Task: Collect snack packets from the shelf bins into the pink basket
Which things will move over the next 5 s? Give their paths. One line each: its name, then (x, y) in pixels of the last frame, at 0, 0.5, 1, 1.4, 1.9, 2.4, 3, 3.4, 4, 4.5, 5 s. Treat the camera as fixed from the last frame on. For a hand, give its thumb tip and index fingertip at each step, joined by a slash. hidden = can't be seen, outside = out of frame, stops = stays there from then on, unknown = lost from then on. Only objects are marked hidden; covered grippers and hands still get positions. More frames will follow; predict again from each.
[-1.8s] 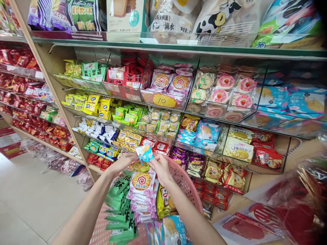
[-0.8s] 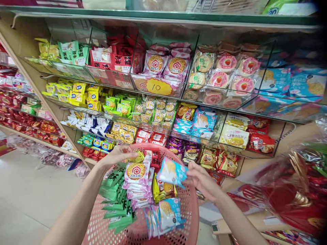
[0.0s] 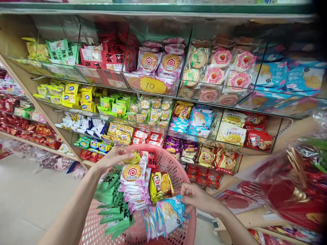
pink plastic basket: (141, 208) (146, 191) (147, 184) (144, 182) (144, 184) (143, 186) (139, 207) (137, 206) (137, 207) (138, 206) (139, 200)
blue biscuit packet: (201, 118) (201, 118) (201, 118) (201, 118) (199, 116) (201, 118) (194, 140) (179, 209) (173, 208) (178, 218) (178, 222)
right hand: (179, 200)/(183, 198) (182, 200)/(182, 199) (203, 130)/(198, 126) (199, 121)/(197, 112) (201, 121)/(200, 112) (207, 121)/(205, 117) (195, 145)/(195, 139) (180, 212)/(172, 195) (174, 206)/(172, 190) (178, 228)/(174, 196) (194, 145)/(192, 144)

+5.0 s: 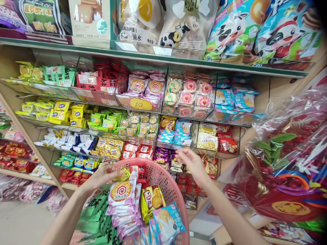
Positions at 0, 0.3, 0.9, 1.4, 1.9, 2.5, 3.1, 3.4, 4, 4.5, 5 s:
pink plastic basket: (130, 214) (128, 216) (127, 206) (132, 213) (136, 229) (166, 222) (201, 221) (199, 217) (194, 214) (193, 211) (188, 203)
left hand: (123, 171)/(115, 176) (119, 173)/(110, 178) (118, 171)/(109, 177) (126, 169)/(118, 175) (133, 170)/(126, 175) (159, 170)/(154, 175) (179, 173)/(174, 179) (176, 170)/(173, 177) (177, 168)/(174, 175) (175, 167)/(172, 172) (174, 167)/(171, 171)
right hand: (179, 153)/(178, 152) (176, 126)/(177, 126) (173, 136)/(173, 135) (184, 194)/(180, 189) (184, 211)/(182, 205) (215, 225)/(208, 217) (253, 232)/(242, 229) (248, 226)/(238, 222) (217, 188)/(214, 186) (244, 214)/(241, 209) (219, 146)/(226, 135)

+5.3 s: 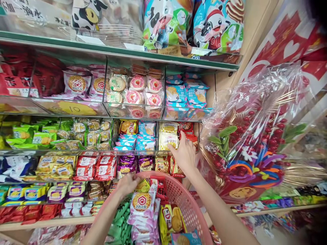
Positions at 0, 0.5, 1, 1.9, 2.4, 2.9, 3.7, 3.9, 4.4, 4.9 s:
pink plastic basket: (152, 218) (153, 222) (154, 224) outside stops
cream digestive biscuit packet: (168, 142) (168, 141) (169, 142) outside outside outside outside outside outside outside
right hand: (170, 144)/(182, 131) (169, 143)/(181, 131) (170, 141)/(175, 141) (154, 242)/(156, 228) outside outside outside outside outside outside

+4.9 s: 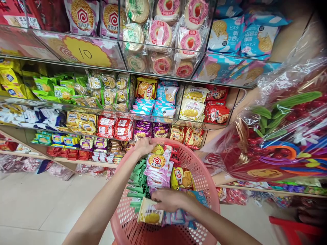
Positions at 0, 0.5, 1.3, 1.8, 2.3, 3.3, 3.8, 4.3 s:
pink plastic basket: (165, 199) (165, 199) (166, 199) (166, 200) (164, 199) (164, 198) (164, 177) (166, 172)
cream digestive biscuit packet: (151, 212) (153, 223) (152, 225) (152, 223) (155, 226) (152, 219) hidden hidden
right hand: (158, 209)/(156, 208) (158, 213)/(161, 217) (150, 216)/(155, 214) (148, 213)/(152, 213) (154, 216)/(156, 218) (151, 219)/(152, 206) (180, 147)/(180, 150) (204, 96)/(208, 94)

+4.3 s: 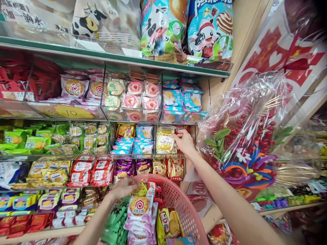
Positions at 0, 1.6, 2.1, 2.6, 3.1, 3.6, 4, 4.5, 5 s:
pink plastic basket: (152, 220) (152, 219) (153, 220) (149, 244) outside outside stops
cream digestive biscuit packet: (166, 143) (166, 133) (169, 133) (160, 228) outside outside outside outside outside
right hand: (173, 134)/(176, 132) (166, 128)/(173, 130) (169, 131)/(177, 135) (168, 221)/(166, 227) outside outside outside outside outside

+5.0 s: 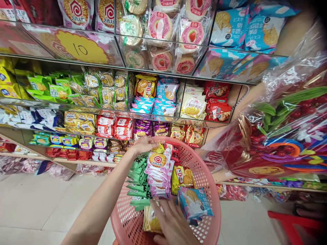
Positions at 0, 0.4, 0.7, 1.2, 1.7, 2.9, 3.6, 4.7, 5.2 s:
pink plastic basket: (165, 198) (166, 197) (165, 197) (165, 182) (166, 171) (165, 180) (165, 190) (165, 191) (166, 182)
cream digestive biscuit packet: (154, 220) (152, 219) (152, 220) (161, 213) (161, 213) (161, 213) (161, 213) hidden hidden
cream digestive biscuit packet: (193, 107) (193, 107) (193, 107) (193, 107) (193, 107) (192, 103) (172, 174) (152, 213) hidden
right hand: (160, 238)/(151, 202) (161, 235)/(147, 200) (159, 234)/(145, 199) (161, 204)/(153, 191) (192, 108)/(197, 90) (194, 106)/(194, 92) (176, 175)/(171, 156) (157, 218)/(152, 206) unknown

